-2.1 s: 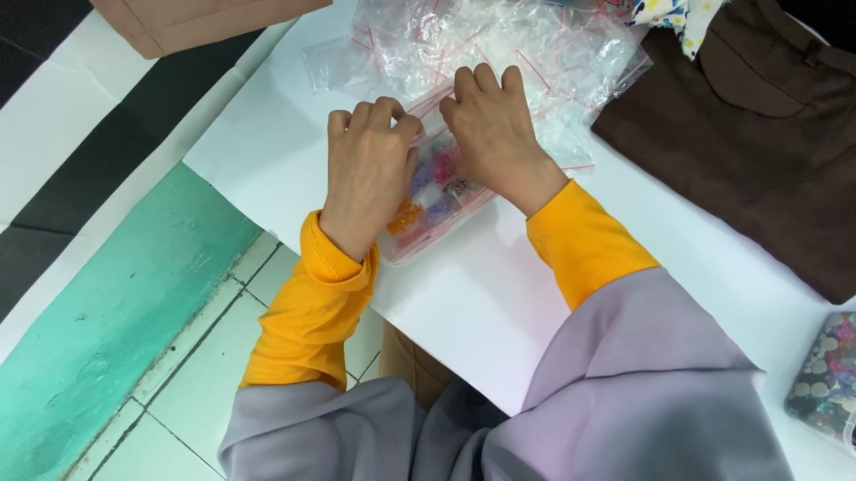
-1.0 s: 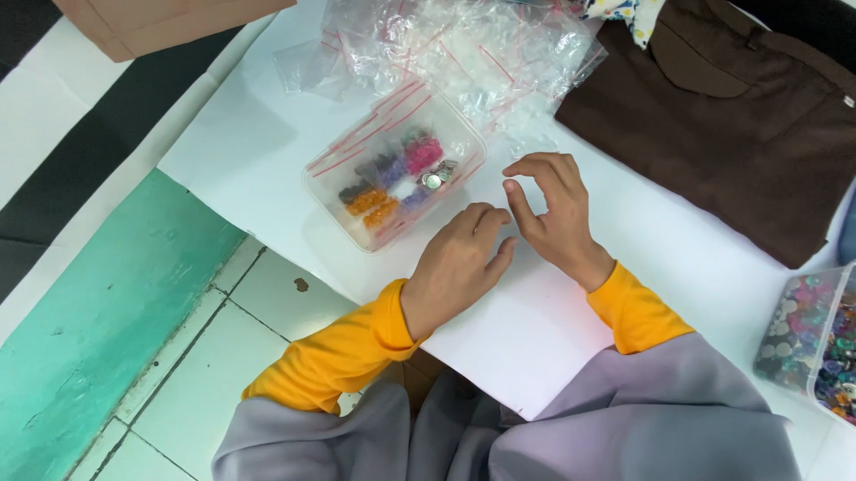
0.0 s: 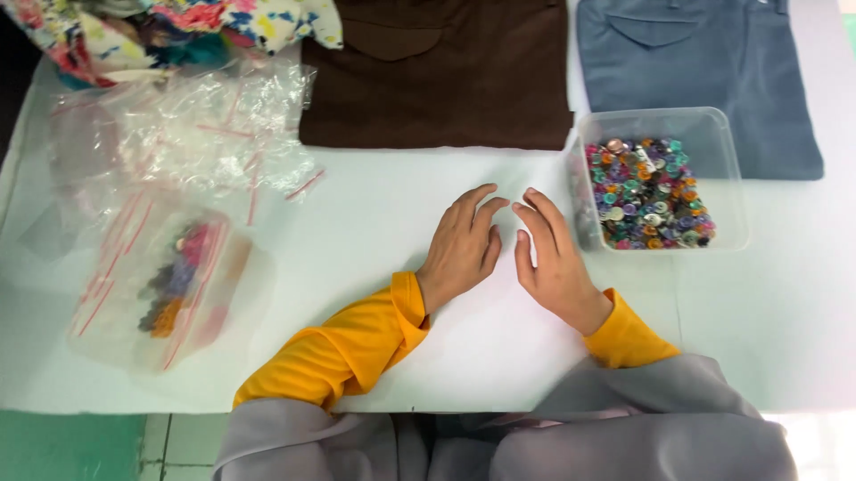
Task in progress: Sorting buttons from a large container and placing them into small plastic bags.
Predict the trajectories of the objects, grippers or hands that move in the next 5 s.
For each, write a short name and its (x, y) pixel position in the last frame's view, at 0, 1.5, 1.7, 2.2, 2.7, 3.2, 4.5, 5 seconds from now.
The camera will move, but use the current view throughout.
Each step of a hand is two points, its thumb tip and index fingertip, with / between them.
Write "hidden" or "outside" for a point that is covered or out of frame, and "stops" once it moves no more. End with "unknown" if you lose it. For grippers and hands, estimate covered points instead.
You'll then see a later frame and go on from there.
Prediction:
left hand: (491, 227)/(505, 201) (646, 158)/(666, 131) (649, 153)/(676, 122) (646, 212)/(648, 153) (627, 178)/(632, 176) (645, 161)/(666, 132) (649, 182)/(661, 156) (651, 167)/(665, 156)
right hand: (523, 231)/(515, 203) (676, 160)/(674, 140) (686, 151)/(679, 134) (699, 150)/(684, 137) (668, 184)/(655, 157) (674, 160)/(676, 143) (672, 162)/(667, 154) (673, 168)/(679, 153)

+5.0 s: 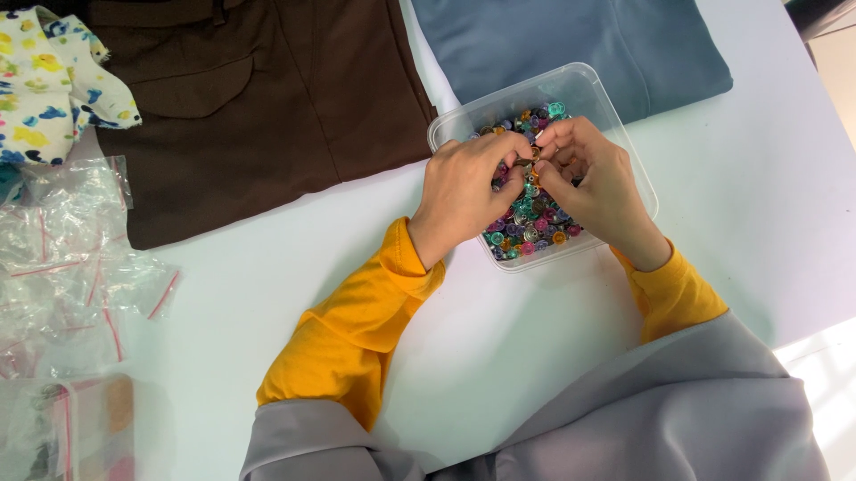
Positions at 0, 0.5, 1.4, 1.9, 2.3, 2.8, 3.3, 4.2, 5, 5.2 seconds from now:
round brown button: (522, 162) (518, 152) (360, 239) (349, 234) (345, 233) (343, 231) (339, 232) hidden (348, 228) (348, 228)
round brown button: hidden hidden (444, 289) (371, 228) (377, 231) (379, 215) stops
left hand: (515, 171)/(522, 158) (509, 159)/(520, 145) (360, 246)/(366, 235) (349, 244)/(353, 234) (348, 238)/(348, 230) (341, 236)/(341, 232) (341, 242)/(334, 233) (350, 251)/(342, 228) (504, 192)/(494, 147) (489, 180)/(496, 156)
right hand: (540, 164)/(540, 146) (524, 200)/(529, 188) (448, 291)/(436, 292) (364, 232)/(355, 232) (367, 237)/(362, 232) (376, 226)/(367, 217) (378, 230)/(373, 214) (372, 271)/(360, 260) (524, 233)/(522, 162) (539, 211)/(533, 159)

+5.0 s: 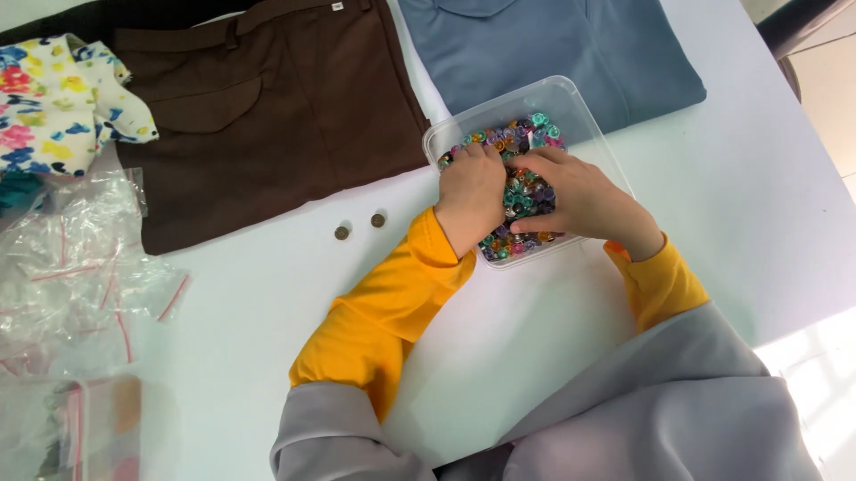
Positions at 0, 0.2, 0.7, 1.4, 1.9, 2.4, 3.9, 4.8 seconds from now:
round brown button: hidden hidden hidden hidden hidden hidden (509, 174) (361, 260)
round brown button: hidden hidden hidden hidden hidden hidden (534, 182) (382, 237)
left hand: (494, 197)/(483, 155) (479, 186)/(485, 163) (496, 160)/(517, 137) (511, 169)/(510, 140) (482, 191)/(477, 181) (487, 192)/(482, 188) (510, 180)/(510, 173) (357, 262)/(364, 255)
right hand: (511, 232)/(507, 167) (524, 212)/(517, 164) (544, 178)/(533, 153) (536, 180)/(522, 159) (531, 212)/(513, 186) (540, 212)/(533, 193) (544, 188)/(535, 175) (417, 329)/(406, 332)

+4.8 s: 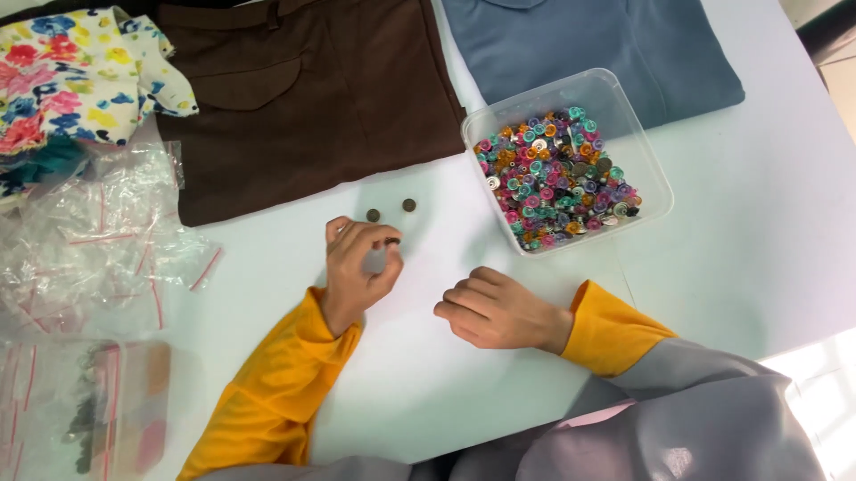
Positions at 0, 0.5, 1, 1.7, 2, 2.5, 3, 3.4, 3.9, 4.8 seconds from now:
round brown button: (392, 240) (304, 238) stops
round brown button: (412, 219) (331, 244) (331, 228) stops
left hand: (392, 240)/(400, 233) (288, 242)/(293, 233) (286, 244)/(295, 236) (293, 247)/(288, 228) (290, 247)/(285, 227) (292, 249)/(282, 225) (293, 249)/(280, 224) (379, 251)/(370, 223) (531, 214)/(526, 166) (544, 169)/(542, 154)
right hand: (450, 308)/(439, 311) (324, 243)/(319, 247) (321, 223)/(311, 222) (311, 236)/(306, 224) (311, 237)/(305, 223) (340, 229)/(330, 204) (352, 226)/(342, 201) (413, 260)/(401, 239) (550, 233)/(542, 164) (573, 174)/(555, 145)

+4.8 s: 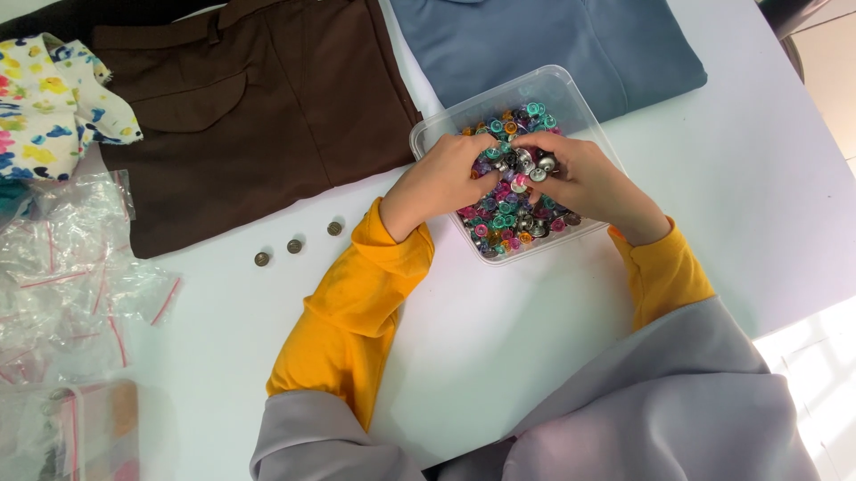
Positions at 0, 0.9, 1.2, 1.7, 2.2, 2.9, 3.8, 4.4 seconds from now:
round brown button: hidden hidden hidden hidden hidden (508, 148) (357, 275) (346, 254)
round brown button: hidden hidden hidden hidden hidden (536, 149) (389, 281) (385, 242)
left hand: (498, 174)/(497, 158) (502, 167)/(517, 149) (496, 168)/(505, 156) (497, 155)/(503, 153) (495, 159)/(507, 140) (507, 151)/(516, 136) (354, 282)/(353, 272) (335, 263)/(333, 254)
right hand: (530, 176)/(510, 148) (539, 153)/(518, 140) (534, 164)/(517, 128) (547, 141)/(521, 136) (535, 160)/(519, 145) (542, 149)/(528, 127) (383, 289)/(375, 283) (373, 247)/(364, 245)

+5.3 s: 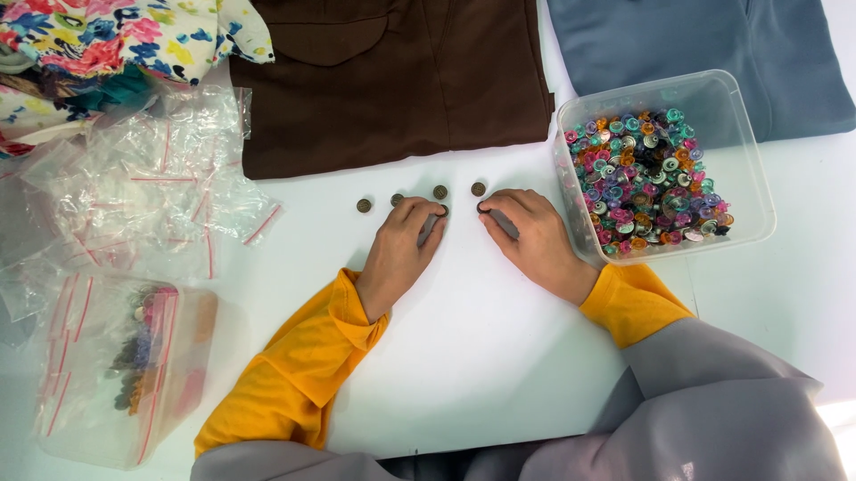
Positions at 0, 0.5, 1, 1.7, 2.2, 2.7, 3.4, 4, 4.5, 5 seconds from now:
left hand: (443, 222)/(441, 214) (444, 222)/(440, 214) (478, 242)/(485, 222) (609, 229)/(620, 170) (607, 185)/(615, 171) (658, 151)/(686, 143) (623, 180)/(632, 173) (657, 165)/(660, 162) (658, 145)/(672, 133) (660, 144)/(677, 132)
right hand: (482, 212)/(479, 208) (481, 213)/(476, 209) (515, 260)/(511, 249) (633, 248)/(636, 164) (656, 195)/(649, 157) (691, 163)/(676, 131) (719, 159)/(682, 132) (711, 160)/(694, 138) (698, 170)/(692, 155) (696, 167)/(690, 141)

